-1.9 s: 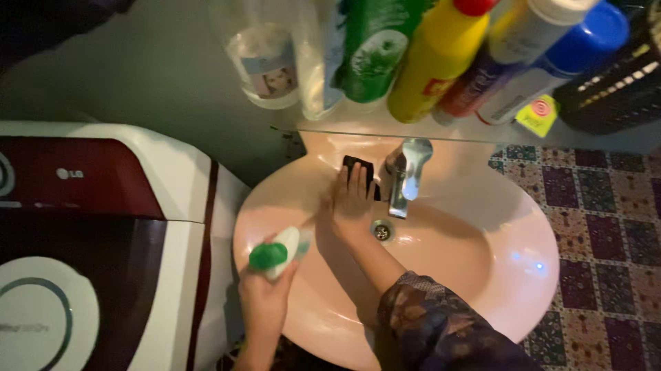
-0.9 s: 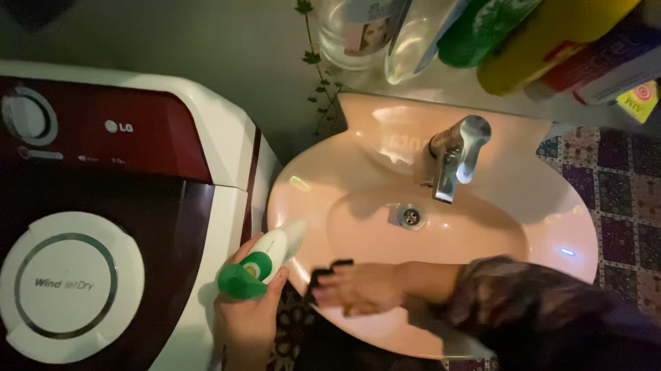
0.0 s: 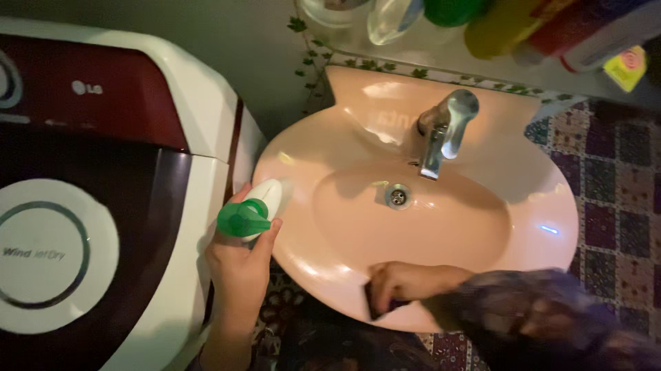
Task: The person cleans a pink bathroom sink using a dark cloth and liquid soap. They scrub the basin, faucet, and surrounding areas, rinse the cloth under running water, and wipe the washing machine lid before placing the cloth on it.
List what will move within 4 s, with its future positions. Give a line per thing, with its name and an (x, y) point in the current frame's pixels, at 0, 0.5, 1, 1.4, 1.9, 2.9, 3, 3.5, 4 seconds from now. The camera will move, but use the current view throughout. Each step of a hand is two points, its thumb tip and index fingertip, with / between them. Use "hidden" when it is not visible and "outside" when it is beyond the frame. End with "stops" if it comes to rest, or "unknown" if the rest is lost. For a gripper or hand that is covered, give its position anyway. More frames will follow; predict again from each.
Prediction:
dark cleaning cloth: (376, 299) (335, 216) (397, 215) (444, 215) (395, 264) (516, 241) (522, 217) hidden hidden
white soap bottle with green pump: (258, 209) (280, 213) (321, 211) (366, 108) (394, 85) (393, 101) stops
left hand: (277, 222)/(247, 190) (296, 229)/(270, 196) (334, 223)/(313, 189) (371, 122)/(362, 96) (398, 99)/(388, 71) (344, 202)/(341, 190) (350, 215)/(347, 203) (395, 183)/(404, 153) (398, 184)/(406, 153)
right hand: (380, 302)/(376, 307) (328, 253)/(326, 242) (391, 247)/(396, 228) (429, 243)/(429, 237) (409, 288)/(394, 279) (513, 251)/(507, 240) (519, 225)/(518, 213) (417, 141)/(417, 128) (437, 138)/(436, 122)

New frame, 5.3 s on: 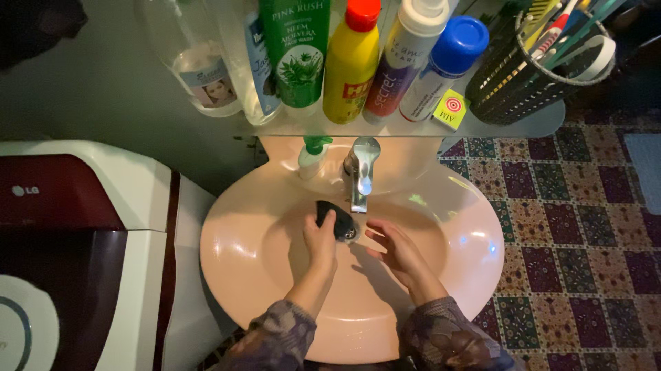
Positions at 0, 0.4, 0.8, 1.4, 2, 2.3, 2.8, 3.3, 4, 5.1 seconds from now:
dark cleaning cloth: (335, 221) (346, 159) (346, 184) (353, 243) (348, 231) (350, 240) (352, 237) (353, 233) (339, 229) (357, 218)
left hand: (335, 214)/(331, 219) (346, 166)/(341, 145) (343, 192)/(346, 179) (346, 203)/(353, 195) (316, 234)/(321, 228) (291, 272)/(298, 266) (334, 246)/(336, 241) (350, 215)/(348, 215) (321, 232)/(323, 221) (309, 251)/(314, 249)
right hand: (386, 225)/(370, 223) (387, 225)/(371, 227) (378, 229)/(367, 231) (359, 222)/(348, 228) (341, 215)/(343, 212) (340, 230)/(341, 218) (340, 217)/(343, 212) (362, 222)/(357, 222) (352, 211)/(344, 211) (351, 213)/(351, 207)

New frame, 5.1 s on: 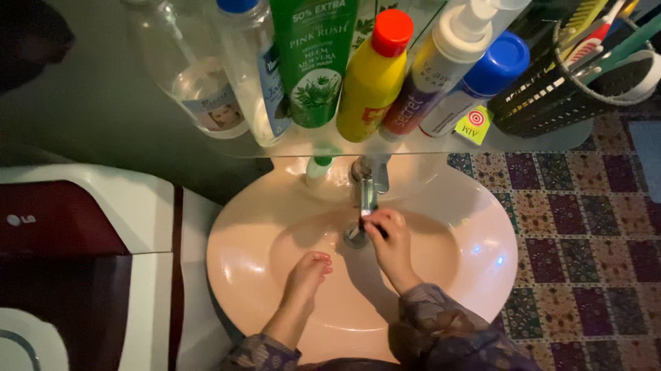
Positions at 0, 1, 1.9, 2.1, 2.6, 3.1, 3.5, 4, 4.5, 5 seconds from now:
dark cleaning cloth: (372, 227) (369, 239) (363, 230) (363, 231) (363, 231) (363, 231) (363, 231) (363, 231) (355, 228) (407, 188)
left hand: (324, 262)/(329, 260) (355, 212)/(354, 219) (330, 236)/(337, 238) (330, 234)/(337, 234) (336, 217)/(340, 219) (333, 233)/(338, 234) (320, 247)/(326, 247) (324, 243)/(329, 243) (324, 241)/(329, 241) (328, 240)/(335, 241)
right hand: (368, 226)/(367, 219) (369, 211)/(358, 212) (378, 219)/(379, 221) (404, 174)/(414, 159) (388, 182)/(392, 162) (364, 217)/(359, 218) (375, 211)/(370, 210) (421, 180)/(403, 173) (359, 238)/(356, 235) (406, 166)/(404, 160)

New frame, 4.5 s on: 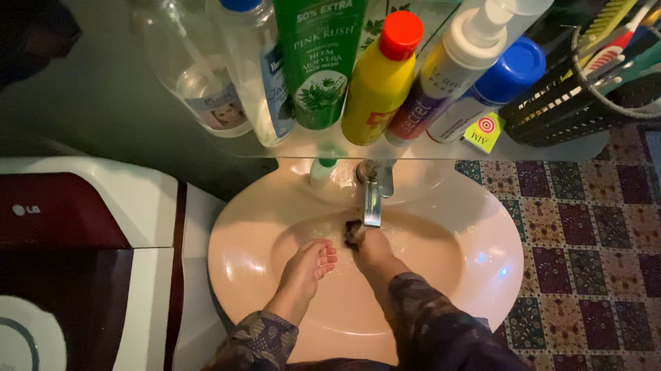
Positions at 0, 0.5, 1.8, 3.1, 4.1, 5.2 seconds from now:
dark cleaning cloth: (353, 234) (408, 197) (399, 225) (330, 275) (322, 256) (347, 237)
white soap bottle with green pump: (322, 170) (322, 170) (317, 198) (271, 273) (293, 257) (433, 176)
left hand: (321, 245)/(327, 245) (326, 244)/(333, 246) (326, 214)/(305, 198) (285, 286)/(265, 273) (303, 272)/(284, 253) (431, 184)/(417, 165)
right hand: (357, 244)/(354, 241) (409, 176)/(407, 169) (393, 192)/(402, 167) (308, 298)/(298, 277) (322, 268)/(315, 258) (378, 223)/(361, 221)

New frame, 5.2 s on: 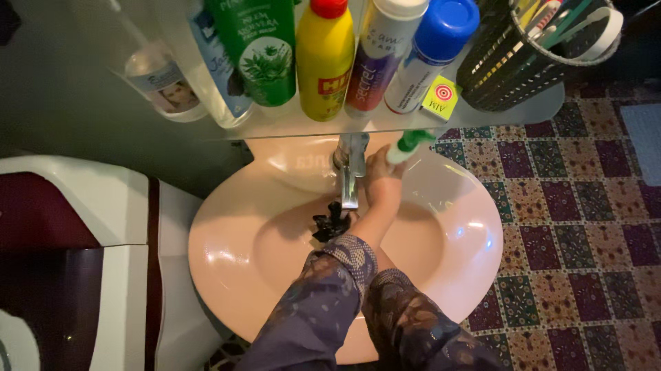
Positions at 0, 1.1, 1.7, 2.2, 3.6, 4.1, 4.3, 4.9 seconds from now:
dark cleaning cloth: (330, 224) (326, 222) (312, 192) (300, 167) (286, 325) (257, 201) (315, 191) (374, 215)
left hand: (405, 162)/(390, 145) (322, 226)/(315, 221) (322, 149)/(323, 146) (299, 193)/(302, 171) (225, 285)/(233, 273) (229, 329)/(238, 309) (242, 333)/(246, 313) (222, 333)/(228, 312)
right hand: (358, 206)/(342, 206) (356, 217)/(343, 218) (367, 223)/(356, 218) (340, 232)/(334, 230) (307, 368)/(279, 355) (258, 244)/(240, 221) (310, 228)/(293, 209) (271, 357)/(243, 338)

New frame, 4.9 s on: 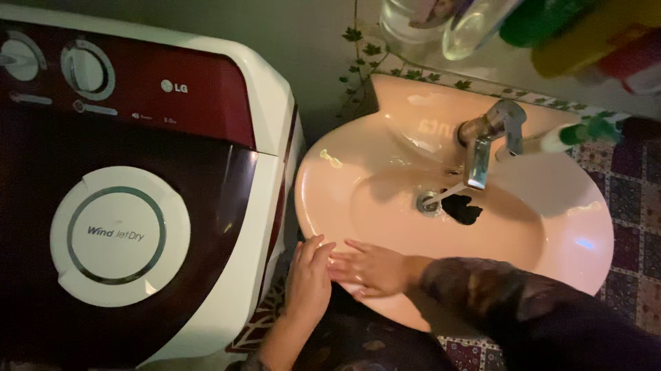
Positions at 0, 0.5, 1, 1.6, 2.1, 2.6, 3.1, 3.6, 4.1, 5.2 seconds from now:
left hand: (320, 261)/(328, 243) (342, 266)/(343, 246) (434, 330)/(460, 308) (553, 271)/(582, 261) (534, 204)/(548, 174) (418, 182)/(421, 176) (438, 269)/(443, 250) (462, 317)/(497, 310) (476, 297)/(502, 284) (480, 319)/(520, 314)
right hand: (354, 297)/(328, 273) (334, 174)/(337, 140) (481, 235)/(473, 225) (540, 228)/(529, 217) (537, 225)/(526, 223) (421, 168)/(417, 177) (478, 226)/(472, 225) (522, 244)/(512, 239) (529, 242)/(517, 231) (537, 246)/(527, 237)

